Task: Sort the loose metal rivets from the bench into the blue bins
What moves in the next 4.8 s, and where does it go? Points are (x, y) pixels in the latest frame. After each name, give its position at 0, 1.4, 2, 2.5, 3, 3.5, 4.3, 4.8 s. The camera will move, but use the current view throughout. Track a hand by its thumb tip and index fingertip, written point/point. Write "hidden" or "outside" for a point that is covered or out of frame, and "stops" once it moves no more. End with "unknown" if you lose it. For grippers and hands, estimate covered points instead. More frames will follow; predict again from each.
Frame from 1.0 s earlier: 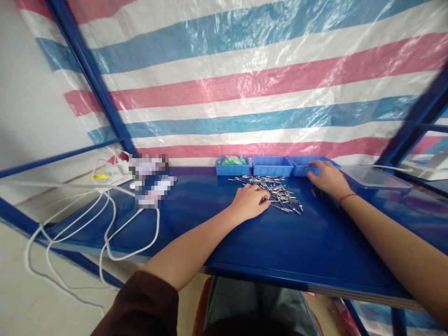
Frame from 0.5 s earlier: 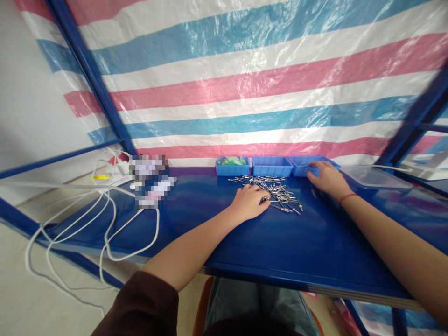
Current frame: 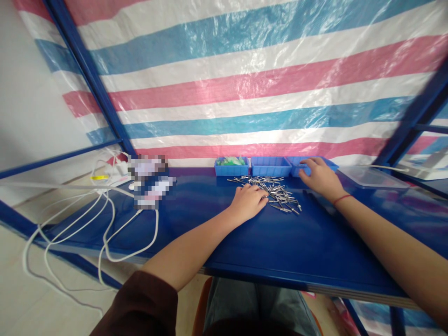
silver metal rivet: hidden (266, 180) (270, 169) hidden hidden hidden hidden hidden
silver metal rivet: hidden hidden hidden hidden hidden hidden (266, 182) (304, 157)
left hand: (268, 199)/(267, 197) (267, 184)/(269, 185) (270, 185)/(267, 178) (273, 200)/(271, 197) (272, 203)/(270, 204) (264, 187)/(265, 189) (269, 187)/(270, 189) (275, 201)/(271, 192)
right hand: (300, 170)/(300, 164) (266, 179)/(267, 180) (280, 169)/(277, 177) (310, 165)/(310, 167) (289, 172)/(287, 175) (270, 190)/(270, 194) (268, 182)/(265, 184) (307, 161)/(306, 164)

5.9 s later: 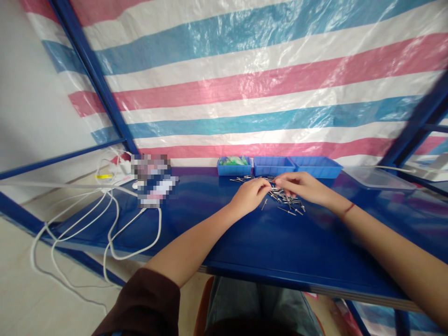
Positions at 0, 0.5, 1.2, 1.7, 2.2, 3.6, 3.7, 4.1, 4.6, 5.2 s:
silver metal rivet: (272, 188) (270, 184) (288, 163) hidden hidden hidden hidden hidden hidden hidden
silver metal rivet: hidden hidden hidden hidden hidden (270, 182) (269, 181) (269, 182) (283, 168) hidden
left hand: (271, 188)/(272, 191) (270, 183)/(268, 183) (272, 192)/(273, 188) (277, 207)/(276, 205) (270, 203)/(267, 205) (272, 186)/(273, 190) (271, 186)/(274, 189) (273, 187)/(275, 188) (274, 190)/(271, 181) (277, 207)/(275, 205)
right hand: (278, 182)/(275, 188) (268, 191)/(268, 195) (294, 164)/(293, 165) (313, 168)/(315, 162) (289, 175)/(286, 170) (270, 182)/(271, 184) (270, 182)/(270, 184) (270, 183)/(271, 184) (291, 168)/(288, 170) (325, 165)/(326, 164)

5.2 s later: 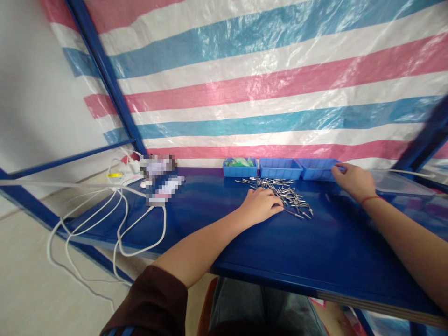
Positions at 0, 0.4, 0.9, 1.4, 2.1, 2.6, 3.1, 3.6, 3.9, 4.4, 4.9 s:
silver metal rivet: hidden hidden hidden (269, 183) (275, 183) (277, 176) hidden hidden hidden hidden hidden
silver metal rivet: hidden hidden hidden (270, 211) (270, 211) (270, 211) hidden hidden hidden (275, 184) (278, 184)
left hand: (284, 209)/(282, 208) (276, 202)/(270, 195) (266, 197)/(269, 196) (266, 178)/(271, 175) (282, 188)/(279, 189) (278, 187)/(274, 176) (284, 207)/(282, 200) (281, 215)/(276, 206) (271, 214)/(272, 211) (273, 187)/(279, 182) (279, 187)/(279, 186)
right hand: (334, 168)/(335, 166) (305, 172)/(302, 169) (279, 190)/(277, 195) (269, 192)/(272, 198) (276, 184)/(275, 185) (285, 177)/(283, 181) (322, 167)/(320, 170) (293, 179)/(292, 184) (277, 193)/(279, 200) (274, 187)/(273, 188) (277, 182)/(280, 186)

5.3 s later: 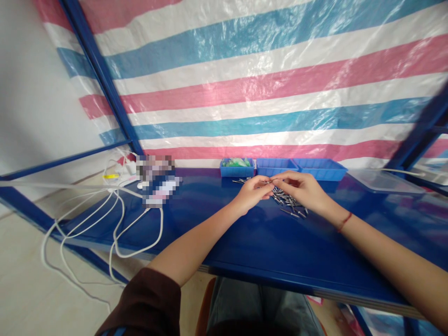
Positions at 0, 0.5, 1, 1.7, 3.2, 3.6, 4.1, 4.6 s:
silver metal rivet: hidden hidden hidden hidden (270, 181) (285, 170) hidden hidden
left hand: (276, 185)/(273, 183) (272, 182)/(268, 175) (273, 201)/(269, 194) (261, 195)/(258, 196) (268, 180)/(269, 180) (271, 188)/(271, 183) (276, 201)/(275, 199) (272, 193)/(270, 196)
right hand: (273, 182)/(270, 183) (281, 175)/(281, 184) (322, 168)/(321, 170) (291, 176)/(288, 173) (268, 187)/(269, 192) (290, 170)/(289, 173) (322, 169)/(322, 168) (290, 176)/(287, 179)

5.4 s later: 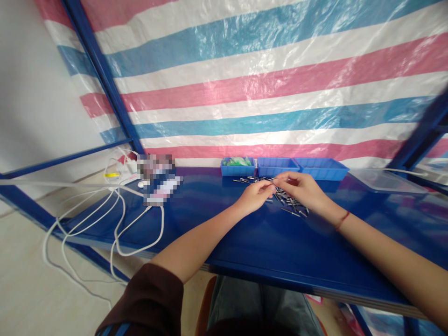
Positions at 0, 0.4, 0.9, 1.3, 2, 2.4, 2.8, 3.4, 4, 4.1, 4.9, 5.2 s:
silver metal rivet: (273, 182) (272, 180) (301, 167) hidden hidden hidden hidden hidden hidden hidden hidden hidden
left hand: (275, 187)/(277, 189) (273, 183)/(271, 182) (278, 199)/(279, 192) (279, 202)/(279, 203) (273, 198)/(272, 201) (271, 196)/(268, 197) (269, 189)/(269, 188) (273, 182)/(273, 183) (270, 181)/(272, 177) (271, 182)/(273, 179) (276, 201)/(275, 202) (272, 197)/(270, 185)
right hand: (272, 182)/(273, 183) (276, 182)/(273, 182) (305, 168)/(306, 174) (326, 163)/(322, 170) (294, 173)/(290, 173) (276, 198)/(274, 199) (277, 189)/(274, 192) (271, 185)/(268, 190) (278, 177)/(276, 179) (278, 178)/(276, 180) (325, 166)/(324, 168) (312, 167)/(310, 165)

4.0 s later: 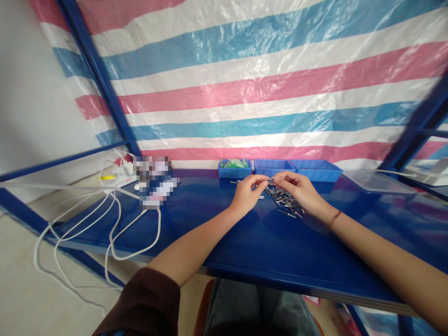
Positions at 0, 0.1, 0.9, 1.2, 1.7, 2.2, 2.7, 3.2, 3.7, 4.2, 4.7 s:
silver metal rivet: hidden hidden hidden hidden hidden hidden (269, 186) (270, 183) (270, 184) (265, 184) (313, 163)
left hand: (266, 183)/(269, 179) (267, 184)/(270, 181) (272, 202)/(272, 203) (269, 199)/(266, 186) (264, 197)/(263, 199) (259, 196)/(262, 197) (267, 185)/(269, 186) (269, 188)/(269, 190) (271, 188)/(270, 188) (269, 186)/(265, 186) (267, 194)/(264, 191)
right hand: (274, 179)/(272, 181) (274, 180)/(273, 181) (320, 168)/(319, 170) (307, 169)/(305, 166) (280, 185)/(277, 189) (272, 193)/(270, 197) (267, 193)/(266, 197) (272, 180)/(271, 184) (270, 182)/(270, 186) (270, 186)/(268, 189) (315, 162)/(309, 173)

